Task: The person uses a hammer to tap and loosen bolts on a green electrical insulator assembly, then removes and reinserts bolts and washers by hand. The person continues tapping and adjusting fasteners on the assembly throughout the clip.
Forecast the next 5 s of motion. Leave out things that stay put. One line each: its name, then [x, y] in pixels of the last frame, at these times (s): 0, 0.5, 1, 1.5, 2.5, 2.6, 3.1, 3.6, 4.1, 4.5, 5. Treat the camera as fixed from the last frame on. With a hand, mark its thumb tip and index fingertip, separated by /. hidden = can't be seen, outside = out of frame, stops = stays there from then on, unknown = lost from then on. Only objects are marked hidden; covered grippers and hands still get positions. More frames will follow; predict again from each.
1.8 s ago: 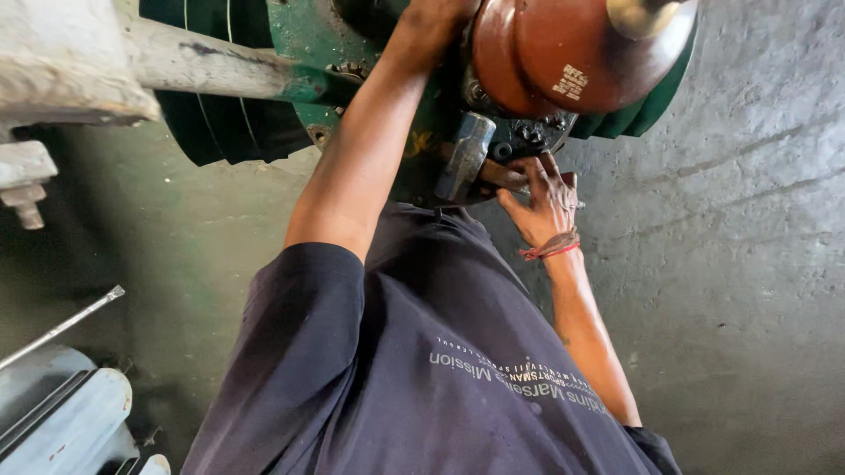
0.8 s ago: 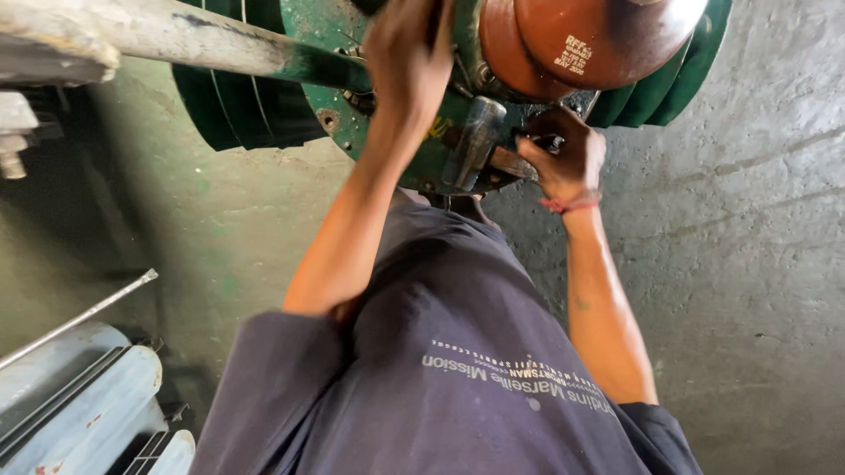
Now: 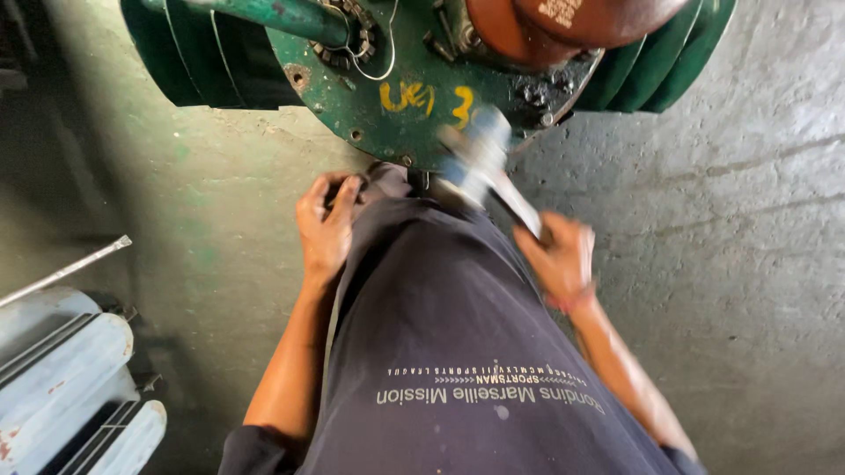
blue-headed hammer with wooden handle: [491, 175] [574, 254] [557, 243] [548, 235] [455, 165] [459, 162] [489, 133] [475, 117] [450, 142] [467, 155] [467, 155]
flat metal washer: [409, 169] [375, 156] [376, 170] [405, 125] [410, 124] [410, 124] [410, 124] [410, 124] [410, 124] [410, 124] [405, 164]
left hand: [354, 179]/[358, 183] [368, 160]/[361, 152] [375, 171]/[369, 147] [400, 128]/[396, 125] [413, 168]/[415, 151] [415, 171]/[412, 154] [419, 169]/[420, 155] [423, 163]/[415, 153] [416, 163]/[406, 150] [430, 165]/[420, 149] [383, 203]/[382, 193]
right hand: [514, 231]/[538, 239] [542, 259]/[561, 264] [530, 250]/[542, 249] [522, 251]/[533, 237] [466, 171]/[457, 170] [474, 163]/[460, 163] [463, 182]/[499, 141] [458, 179]/[477, 108] [439, 180]/[464, 128] [407, 162]/[415, 140] [390, 145]/[389, 114]

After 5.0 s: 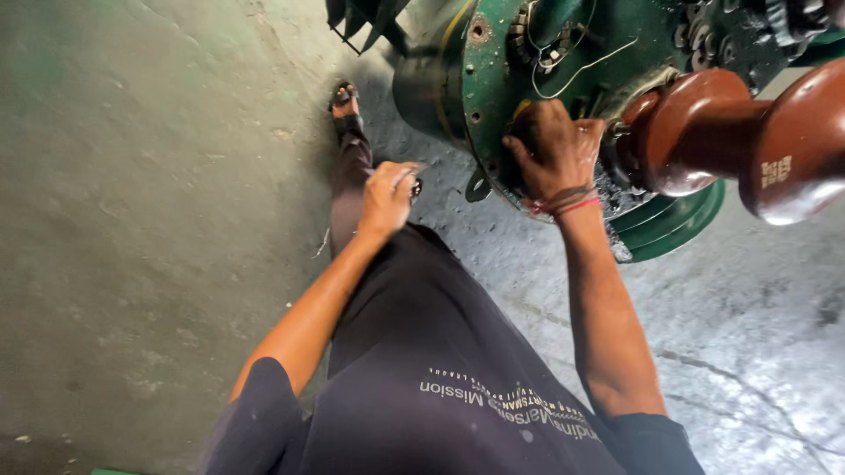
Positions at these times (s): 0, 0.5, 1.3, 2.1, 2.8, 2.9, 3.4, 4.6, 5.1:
steel bolt: hidden [451, 199] [442, 187] [414, 227] [402, 232] [402, 229] [455, 257] [492, 209] [359, 233]
flat metal washer: [486, 160] [461, 188] [442, 177] [405, 192] hidden hidden hidden hidden hidden
left hand: [411, 174]/[414, 164] [445, 206]/[450, 193] [436, 213]/[439, 183] [418, 258]/[426, 229] [406, 257]/[404, 234] [409, 248]/[407, 226] [455, 269]/[474, 250] [499, 211]/[519, 199] [333, 240]/[335, 224]
right hand: [504, 137]/[528, 113] [475, 204]/[483, 197] [455, 188]/[462, 181] [430, 205]/[426, 207] [424, 214]/[406, 218] [415, 216]/[402, 213] [433, 260]/[437, 238] [495, 221]/[477, 210] [367, 239]/[349, 232]

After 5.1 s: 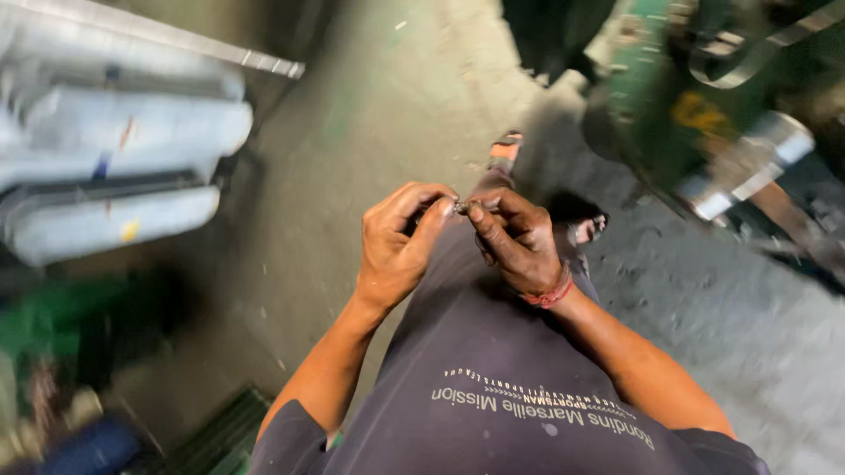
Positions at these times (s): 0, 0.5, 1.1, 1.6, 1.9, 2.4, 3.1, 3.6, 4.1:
steel bolt: [469, 207] [317, 268] [299, 265] [325, 269] [335, 268] [352, 250] hidden hidden hidden
flat metal washer: hidden hidden hidden hidden hidden hidden [641, 263] [624, 245] [437, 209]
steel bolt: hidden hidden hidden hidden hidden hidden hidden [593, 164] [418, 199]
left hand: [444, 205]/[448, 193] [293, 285]/[283, 267] [278, 283]/[267, 269] [301, 275]/[299, 269] [305, 264]/[313, 271] [327, 262]/[324, 256] [834, 36]/[825, 26] [586, 153]/[613, 136] [410, 209]/[399, 175]
right hand: [477, 215]/[467, 211] [339, 272]/[334, 263] [315, 271]/[314, 259] [332, 278]/[329, 264] [344, 278]/[338, 262] [356, 261]/[355, 252] [636, 260]/[642, 254] [631, 244]/[629, 233] [435, 216]/[427, 205]

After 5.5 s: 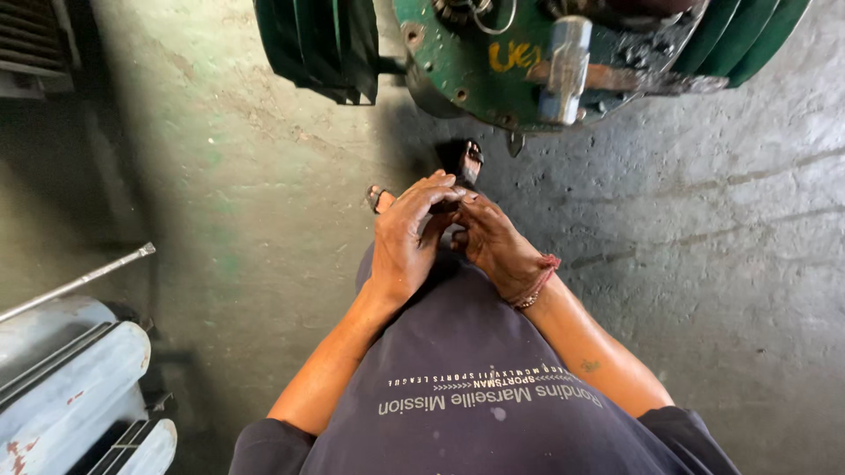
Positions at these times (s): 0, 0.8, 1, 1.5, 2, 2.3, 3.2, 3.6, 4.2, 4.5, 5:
blue-headed hammer with wooden handle: [590, 75] [586, 80] [576, 82] [589, 136] [570, 129] [555, 130] [534, 116] [541, 77] [555, 79] stops
steel bolt: [458, 199] [510, 122] [523, 134] [511, 123] [509, 125] hidden hidden hidden hidden hidden hidden
left hand: [448, 213]/[453, 188] [499, 121]/[499, 107] [516, 129]/[518, 113] [515, 129]/[512, 116] [518, 135]/[513, 116] [478, 146]/[475, 138] [486, 136]/[494, 134] [427, 129]/[427, 117] outside outside outside
right hand: [469, 205]/[448, 200] [620, 106]/[637, 73] [607, 114]/[623, 81] [611, 149]/[589, 171] [594, 146]/[581, 155] [579, 149]/[569, 164] [550, 143]/[556, 138] [552, 95]/[578, 65] outside outside outside

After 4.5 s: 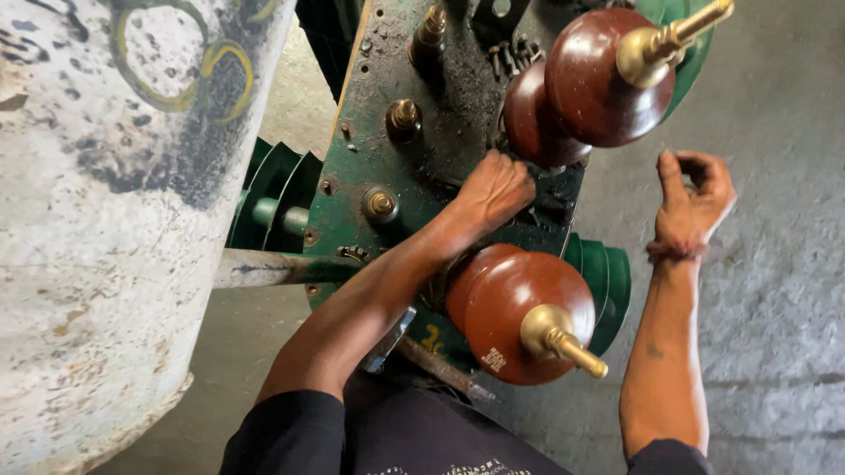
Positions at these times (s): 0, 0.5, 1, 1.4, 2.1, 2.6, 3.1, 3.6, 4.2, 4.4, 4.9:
blue-headed hammer with wooden handle: [405, 347] [405, 347] [405, 347] [405, 347] [405, 347] [405, 347] [405, 347] [405, 347] [405, 336] [405, 341] [427, 400]
steel bolt: hidden hidden hidden [734, 295] outside [294, 416] [317, 351] [336, 333] [334, 338] stops
flat metal washer: hidden hidden hidden hidden hidden [293, 413] hidden hidden hidden hidden [336, 345]
left hand: [518, 186]/[508, 191] [508, 196]/[498, 201] [501, 185]/[490, 178] [510, 179]/[499, 172] unknown
right hand: [662, 154]/[674, 159] [568, 48]/[573, 42] [621, 35]/[609, 30] [763, 290]/[752, 295] outside [289, 430]/[292, 429] [382, 410]/[392, 413] [410, 395]/[427, 393] [420, 364]/[439, 348] [419, 375]/[437, 359] [415, 430]/[427, 424]

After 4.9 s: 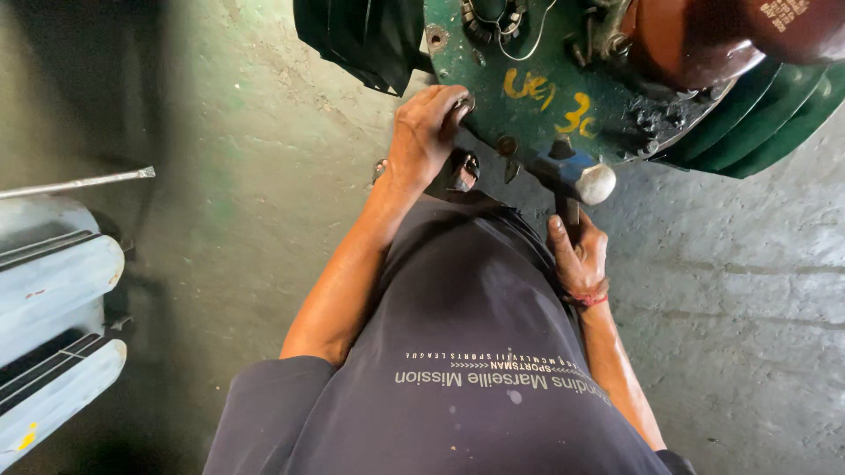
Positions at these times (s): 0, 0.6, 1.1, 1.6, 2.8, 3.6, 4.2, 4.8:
blue-headed hammer with wooden handle: [569, 185] [564, 200] [553, 203] [550, 205] [548, 205] [546, 199] [575, 120] [567, 125]
steel bolt: [465, 103] [469, 107] [472, 111] [459, 95] [472, 105] [468, 111] [429, 123] [424, 140]
left hand: [462, 108]/[464, 94] [470, 121]/[483, 96] [472, 111]/[481, 95] [456, 98]/[459, 78] [467, 108]/[470, 92] [470, 113]/[472, 101] [436, 124]/[436, 109] [418, 148]/[421, 135]
right hand: [553, 218]/[556, 224] [545, 236]/[558, 218] [534, 241]/[548, 230] [527, 246]/[544, 237] [525, 253]/[544, 231] [522, 249]/[542, 230] [568, 155]/[605, 144] [450, 114]/[472, 94]

